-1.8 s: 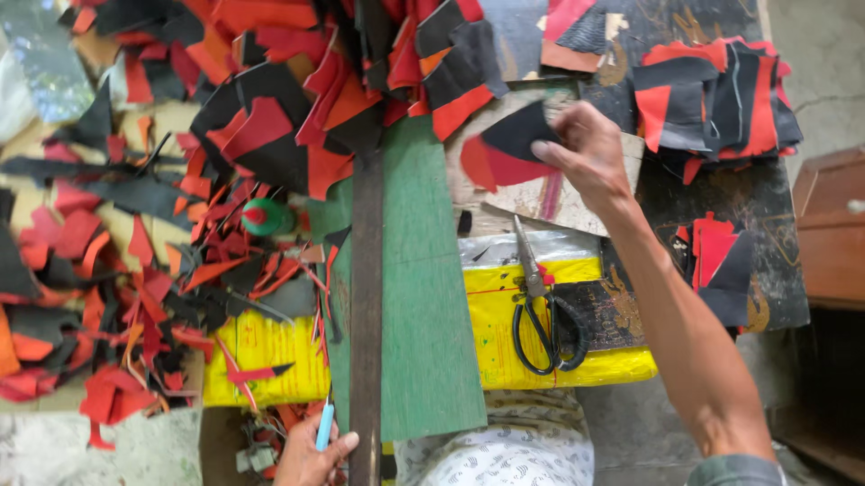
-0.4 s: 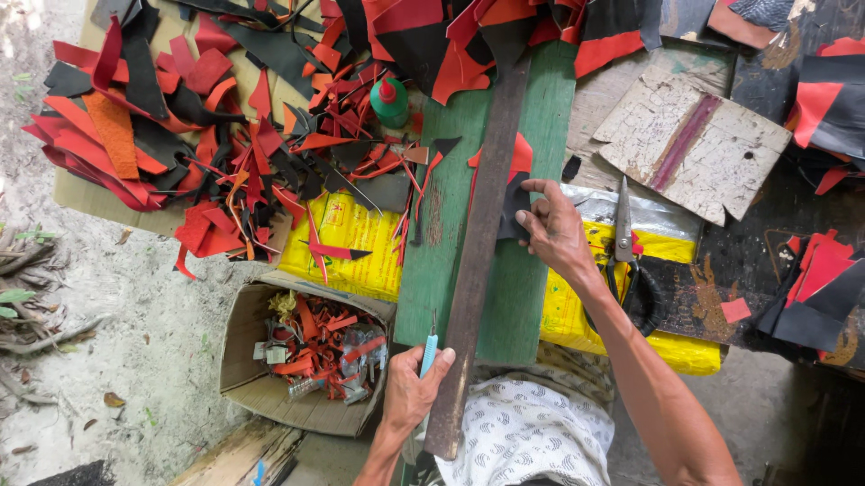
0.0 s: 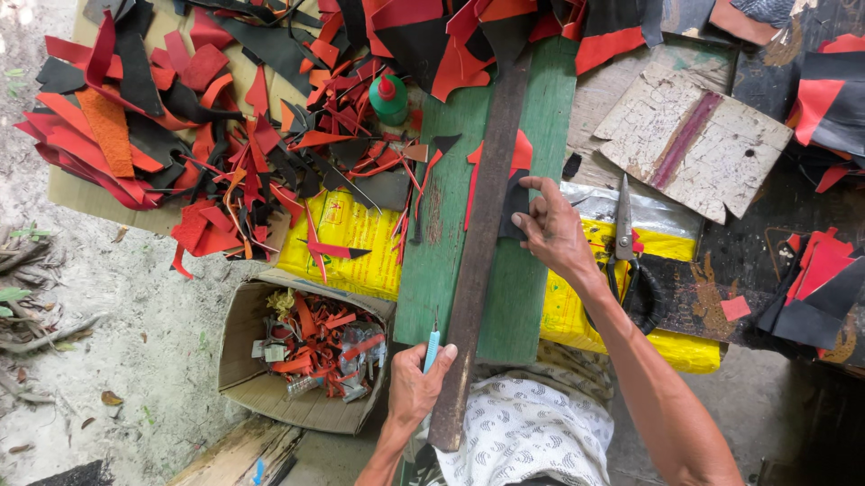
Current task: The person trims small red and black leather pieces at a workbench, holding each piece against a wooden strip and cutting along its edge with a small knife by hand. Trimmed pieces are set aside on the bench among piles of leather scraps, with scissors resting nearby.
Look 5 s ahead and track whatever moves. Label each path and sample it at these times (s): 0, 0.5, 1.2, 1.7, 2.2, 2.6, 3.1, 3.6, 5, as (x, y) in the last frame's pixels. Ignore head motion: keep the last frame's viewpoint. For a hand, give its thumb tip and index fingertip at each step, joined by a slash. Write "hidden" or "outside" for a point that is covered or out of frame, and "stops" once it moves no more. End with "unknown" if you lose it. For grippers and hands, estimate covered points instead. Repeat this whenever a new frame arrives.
red and black leather piece: (511, 184) (526, 200) (537, 219) (537, 220) (521, 218) (533, 229) (531, 231) (536, 250) (725, 196)
long dark wooden strip: (480, 252) (492, 267) (512, 279) (503, 281) (460, 276) (456, 277) (454, 275) (452, 267) (430, 244)
small light blue knife: (432, 347) (444, 360) (462, 380) (454, 381) (392, 368) (390, 367) (389, 365) (387, 359) (364, 352)
left hand: (452, 346)/(441, 371) (466, 363)/(456, 384) (489, 384)/(478, 397) (476, 382)/(455, 416) (416, 372)/(411, 383) (414, 371)/(410, 383) (412, 370)/(409, 379) (409, 366)/(409, 372) (386, 357)/(376, 363)
right hand: (515, 217)/(521, 182) (530, 239)/(538, 202) (535, 230)/(536, 194) (529, 234)/(528, 197) (546, 192)/(565, 177) (570, 271)/(563, 275) (551, 273)/(571, 247) (589, 229)/(575, 210) (738, 218)/(770, 195)

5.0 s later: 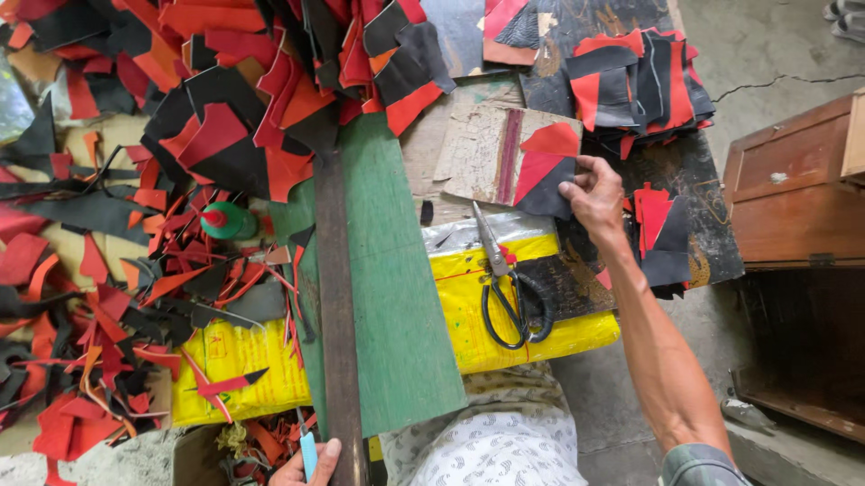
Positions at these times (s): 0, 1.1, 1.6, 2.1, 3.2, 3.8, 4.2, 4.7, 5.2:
red and black leather piece: (546, 169) (540, 168) (541, 162) (539, 159) (375, 225) (368, 219) stops
long dark wooden strip: (335, 311) (332, 309) (333, 313) (333, 313) (335, 316) (350, 305) (347, 303) (352, 302) (354, 300)
small light blue knife: (308, 450) (305, 441) (306, 436) (308, 436) (332, 429) (358, 413) stops
left hand: (333, 443)/(327, 454) (328, 429)/(324, 440) (329, 431)/(330, 436) (330, 428)/(331, 435) (358, 424)/(364, 430) (379, 404)/(384, 421) stops
right hand: (563, 183)/(576, 155) (554, 187)/(556, 151) (535, 198)/(559, 147) (520, 205)/(557, 148) (395, 245)/(384, 211) (389, 247)/(376, 203) (390, 248)/(377, 202) (393, 248)/(380, 203) (384, 221)/(369, 186)

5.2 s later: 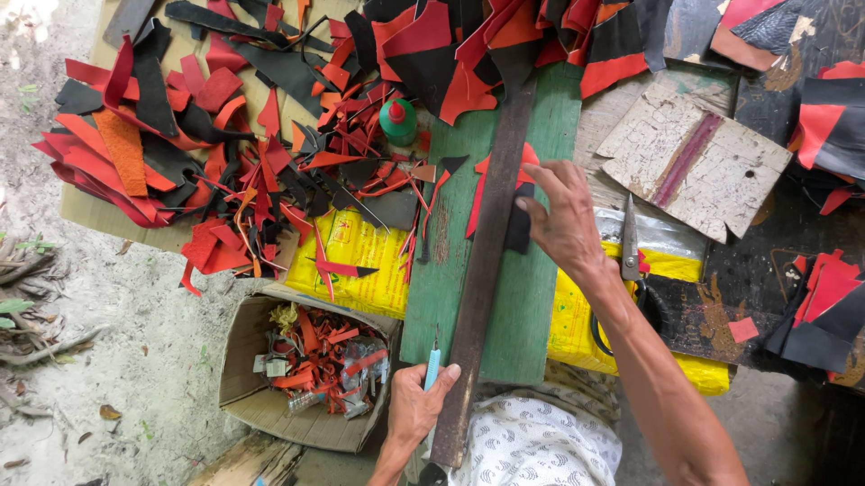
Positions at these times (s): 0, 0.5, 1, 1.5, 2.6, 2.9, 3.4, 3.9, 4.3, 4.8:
long dark wooden strip: (482, 270) (482, 261) (474, 250) stops
small light blue knife: (432, 364) (433, 373) (416, 378) (452, 219) (474, 177) (474, 179) (468, 217) (457, 278) (410, 308) (375, 371)
left hand: (456, 367)/(448, 388) (457, 369)/(452, 388) (440, 376)/(439, 381) (458, 226)/(458, 211) (475, 180)/(475, 167) (474, 183)/(473, 179) (466, 224)/(468, 215) (456, 285)/(458, 271) (420, 322)/(417, 305) (398, 361)/(396, 371)
right hand: (528, 204)/(530, 165) (498, 223)/(501, 171) (486, 251)/(503, 168) (483, 256)/(497, 165) (483, 256)/(490, 167) (485, 256)/(490, 167) (485, 255)/(491, 165) (480, 254)/(494, 164) (480, 250)/(493, 161) (481, 245)/(493, 156)

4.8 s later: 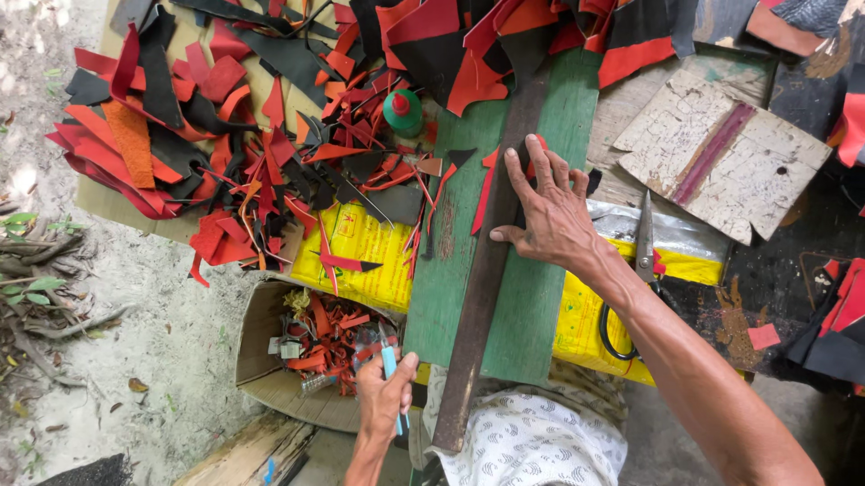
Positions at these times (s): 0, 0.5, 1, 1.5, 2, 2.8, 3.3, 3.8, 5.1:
long dark wooden strip: (488, 257) (488, 257) (488, 257) (488, 257) (471, 262) (468, 251) stops
small light blue knife: (389, 362) (370, 360) (374, 335) (401, 338) (411, 383) (476, 178) (476, 172) (475, 177) (450, 274)
left hand: (412, 353)/(409, 362) (393, 355)/(396, 356) (389, 336)/(380, 309) (433, 331)/(414, 340) (432, 373)/(421, 394) (479, 180)/(483, 170) (479, 171)/(485, 174) (475, 174)/(475, 178) (450, 275)/(453, 265)
right hand: (495, 243)/(510, 154) (481, 244)/(501, 157) (478, 245)/(499, 159) (478, 252)/(499, 163) (491, 253)/(501, 174) (491, 248)/(496, 160) (483, 251)/(495, 162) stops

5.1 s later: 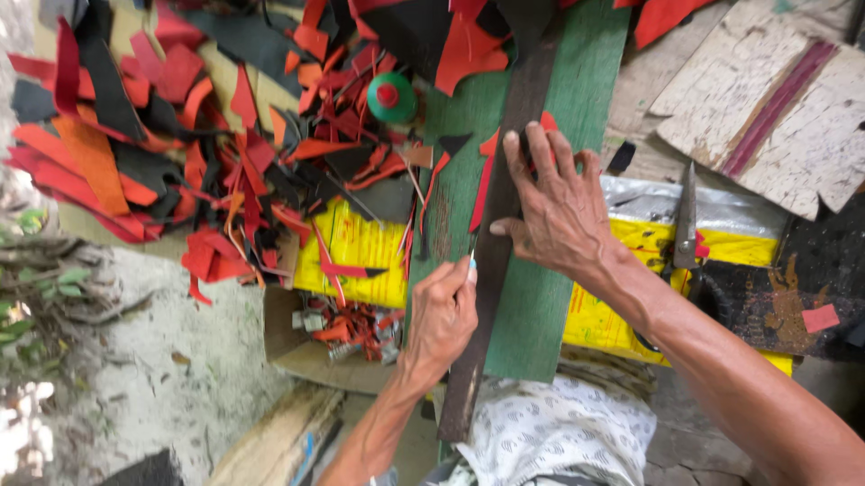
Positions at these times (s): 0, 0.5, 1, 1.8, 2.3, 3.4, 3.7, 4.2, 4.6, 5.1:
small light blue knife: (472, 266) (484, 172) (488, 155) (484, 162) (481, 174) (482, 157) (481, 157) (481, 158) (477, 182) (459, 260)
left hand: (471, 268)/(474, 255) (485, 178)/(491, 174) (489, 156)/(493, 140) (485, 161)/(482, 170) (482, 178)/(480, 179) (486, 158)/(492, 157) (485, 156)/(486, 163) (481, 157)/(475, 170) (478, 184)/(478, 182) (460, 261)/(460, 252)

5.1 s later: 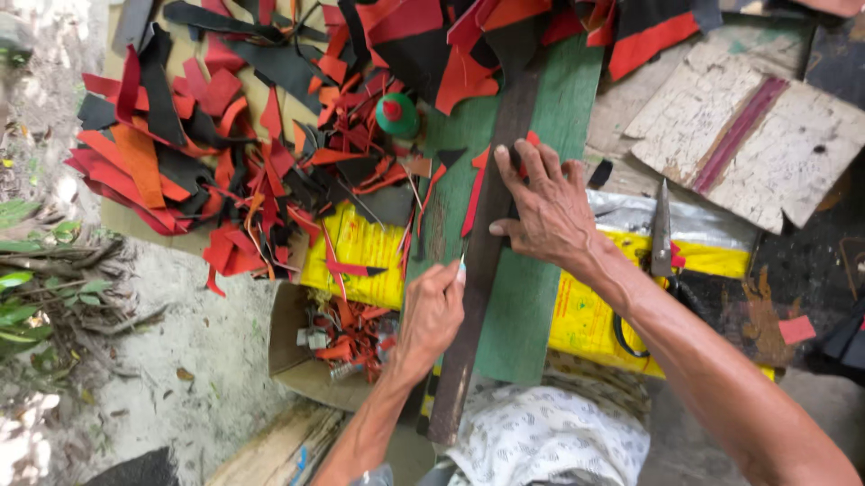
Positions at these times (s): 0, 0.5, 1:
small light blue knife: (461, 267) (465, 196) (327, 228)
left hand: (462, 268)/(462, 260) (480, 201)/(462, 206) (342, 219)/(342, 226)
right hand: (497, 235)/(505, 149) (494, 234)/(512, 147) (506, 214)/(529, 145)

